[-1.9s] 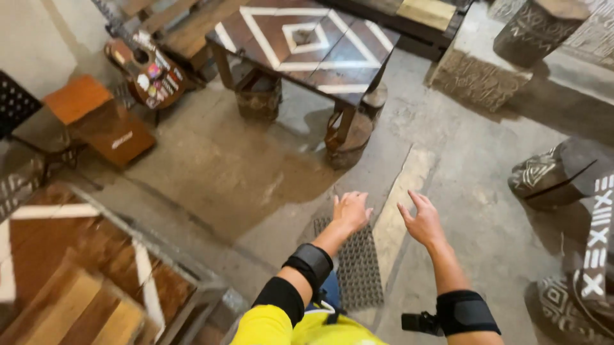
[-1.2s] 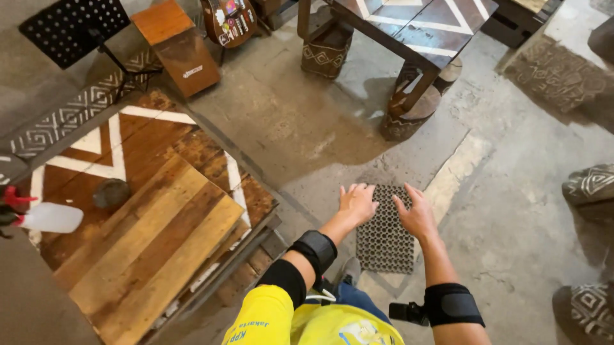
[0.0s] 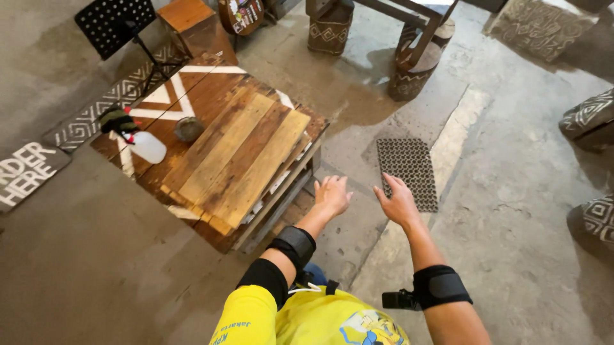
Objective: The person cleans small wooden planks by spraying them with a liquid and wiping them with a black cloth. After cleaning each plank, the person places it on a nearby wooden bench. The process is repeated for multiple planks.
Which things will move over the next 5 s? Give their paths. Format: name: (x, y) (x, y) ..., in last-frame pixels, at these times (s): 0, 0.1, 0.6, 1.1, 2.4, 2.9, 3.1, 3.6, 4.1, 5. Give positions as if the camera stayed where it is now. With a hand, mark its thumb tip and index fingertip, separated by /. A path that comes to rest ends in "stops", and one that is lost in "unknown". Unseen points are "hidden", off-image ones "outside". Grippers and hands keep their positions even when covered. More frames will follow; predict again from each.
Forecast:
white spray bottle with red nozzle: (144, 145) (144, 145) (144, 145) (144, 145) (144, 145) (145, 143) (145, 143) (146, 141) (151, 134) (153, 121)
black cloth: (117, 121) (117, 121) (117, 121) (117, 121) (117, 121) (136, 119) (127, 120) (118, 111) (203, 136) (214, 143)
left hand: (352, 195)/(345, 179) (341, 196)/(334, 179) (276, 186)/(269, 172) (246, 191)/(239, 170) (159, 137)/(144, 115) (126, 123)/(125, 110) (132, 131)/(135, 117) (149, 135)/(142, 127) (152, 132)/(153, 124) (156, 116)/(158, 105)
right hand: (375, 189)/(385, 173) (366, 190)/(376, 174) (289, 180)/(299, 164) (244, 180)/(254, 162) (184, 158)/(201, 136) (137, 140)/(158, 107) (125, 130)/(135, 109) (126, 112)/(134, 108) (213, 130)/(224, 136) (215, 152)/(228, 139)

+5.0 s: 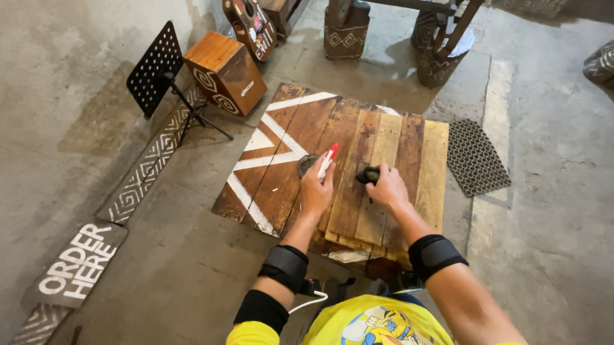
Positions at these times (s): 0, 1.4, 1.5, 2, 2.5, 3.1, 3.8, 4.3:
white spray bottle with red nozzle: (324, 170) (389, 160) (387, 162) (379, 153) (366, 129) (362, 125) (362, 122) (364, 118)
black cloth: (369, 175) (425, 157) (424, 157) (430, 148) (421, 130) (408, 128) (371, 120) (366, 108)
left hand: (333, 164)/(326, 152) (417, 161)/(393, 158) (414, 163)/(388, 160) (397, 135)/(385, 134) (371, 114)/(364, 109) (369, 117)/(364, 110) (369, 113)/(364, 108) (371, 109)/(365, 105)
right hand: (369, 185)/(377, 168) (412, 182)/(433, 152) (412, 182)/(432, 153) (422, 165)/(433, 151) (408, 151)/(427, 128) (397, 149)/(418, 129) (375, 140)/(367, 118) (368, 125)/(360, 104)

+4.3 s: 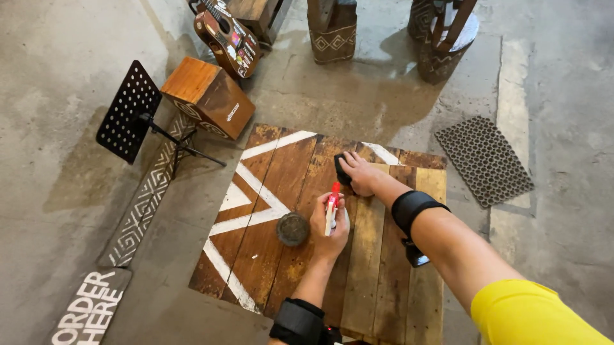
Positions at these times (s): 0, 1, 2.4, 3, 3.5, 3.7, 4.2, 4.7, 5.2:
white spray bottle with red nozzle: (333, 214) (341, 210) (334, 223) (307, 245) (310, 241) (312, 241) (337, 233) (350, 219) (349, 222)
black cloth: (345, 170) (358, 174) (396, 173) (341, 197) (336, 217) (340, 214) (357, 171) (365, 212) (363, 170)
left hand: (341, 201)/(334, 194) (351, 194)/(343, 189) (341, 207)/(334, 201) (309, 227)/(304, 223) (318, 227)/(312, 221) (320, 226)/(314, 220) (345, 220)/(339, 213) (357, 206)/(349, 201) (354, 204)/(346, 200)
right hand: (352, 183)/(341, 158) (373, 187)/(355, 165) (385, 188)/(389, 159) (345, 215)/(325, 195) (333, 241)/(327, 206) (337, 240)/(326, 211) (360, 187)/(359, 163) (372, 234)/(353, 212) (367, 188)/(363, 164)

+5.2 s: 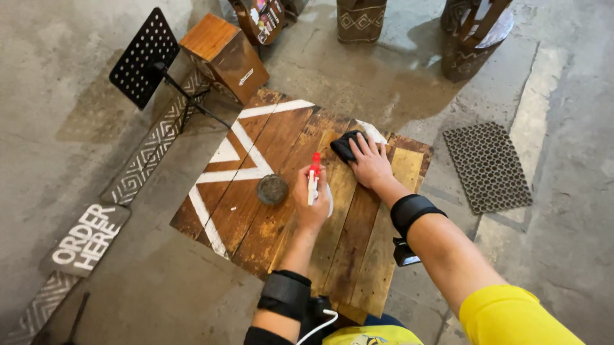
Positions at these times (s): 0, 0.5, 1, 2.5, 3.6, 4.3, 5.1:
white spray bottle with red nozzle: (316, 187) (318, 187) (347, 196) (262, 227) (286, 245) (334, 234) (277, 244)
black cloth: (349, 147) (345, 196) (374, 180) (338, 180) (331, 199) (365, 207) (337, 216)
left hand: (323, 171)/(318, 167) (326, 174)/(320, 170) (357, 187)/(354, 180) (271, 216)/(267, 209) (295, 237)/(292, 229) (344, 223)/(341, 214) (283, 230)/(280, 223)
right hand: (350, 165)/(350, 141) (347, 220)/(338, 196) (375, 204)/(371, 179) (332, 201)/(336, 175) (332, 223)/(334, 197) (369, 229)/(364, 205) (338, 233)/(338, 211)

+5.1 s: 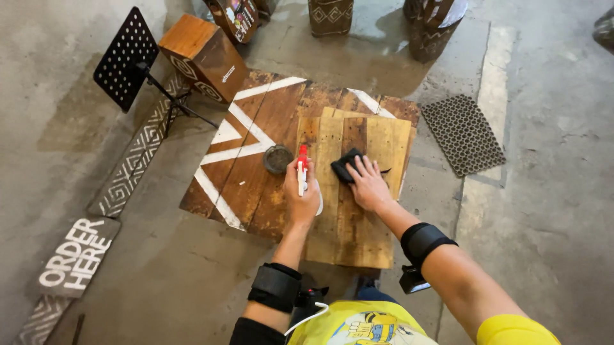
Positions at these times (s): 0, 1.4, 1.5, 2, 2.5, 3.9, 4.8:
white spray bottle with red nozzle: (305, 179) (262, 198) (261, 202) (274, 211) (284, 209) (326, 220) (314, 231)
black cloth: (349, 166) (323, 174) (316, 179) (314, 188) (319, 198) (376, 184) (365, 220)
left hand: (311, 164)/(306, 159) (269, 187)/(267, 183) (268, 191)/(266, 187) (282, 202)/(277, 195) (291, 201)/(286, 193) (331, 207)/(325, 202) (324, 221)/(319, 212)
right hand: (352, 182)/(350, 161) (315, 194)/(313, 171) (310, 201)/(305, 178) (324, 209)/(309, 187) (319, 229)/(307, 203) (394, 205)/(376, 182) (361, 243)/(361, 216)

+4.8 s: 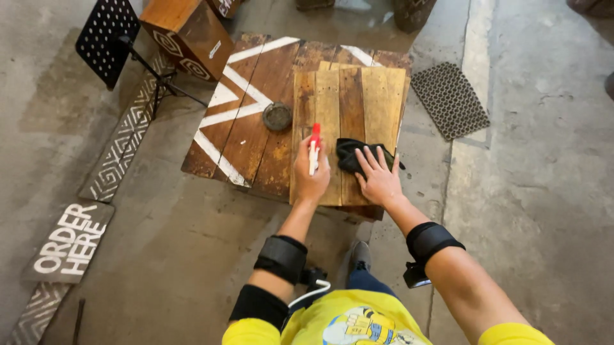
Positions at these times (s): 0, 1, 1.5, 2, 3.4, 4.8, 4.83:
white spray bottle with red nozzle: (314, 155) (250, 192) (259, 192) (263, 194) (314, 177) (277, 165) (277, 165)
black cloth: (360, 155) (318, 135) (298, 163) (301, 184) (357, 146) (329, 129) (325, 132)
left hand: (323, 144)/(317, 136) (254, 178)/(246, 174) (263, 179)/(256, 174) (268, 182)/(261, 176) (321, 164)/(314, 158) (283, 153)/(276, 146) (283, 153)/(276, 146)
right hand: (357, 178)/(355, 152) (314, 147)/(316, 125) (299, 181)/(290, 160) (316, 206)/(295, 184) (363, 161)/(359, 140) (326, 143)/(323, 123) (323, 148)/(319, 128)

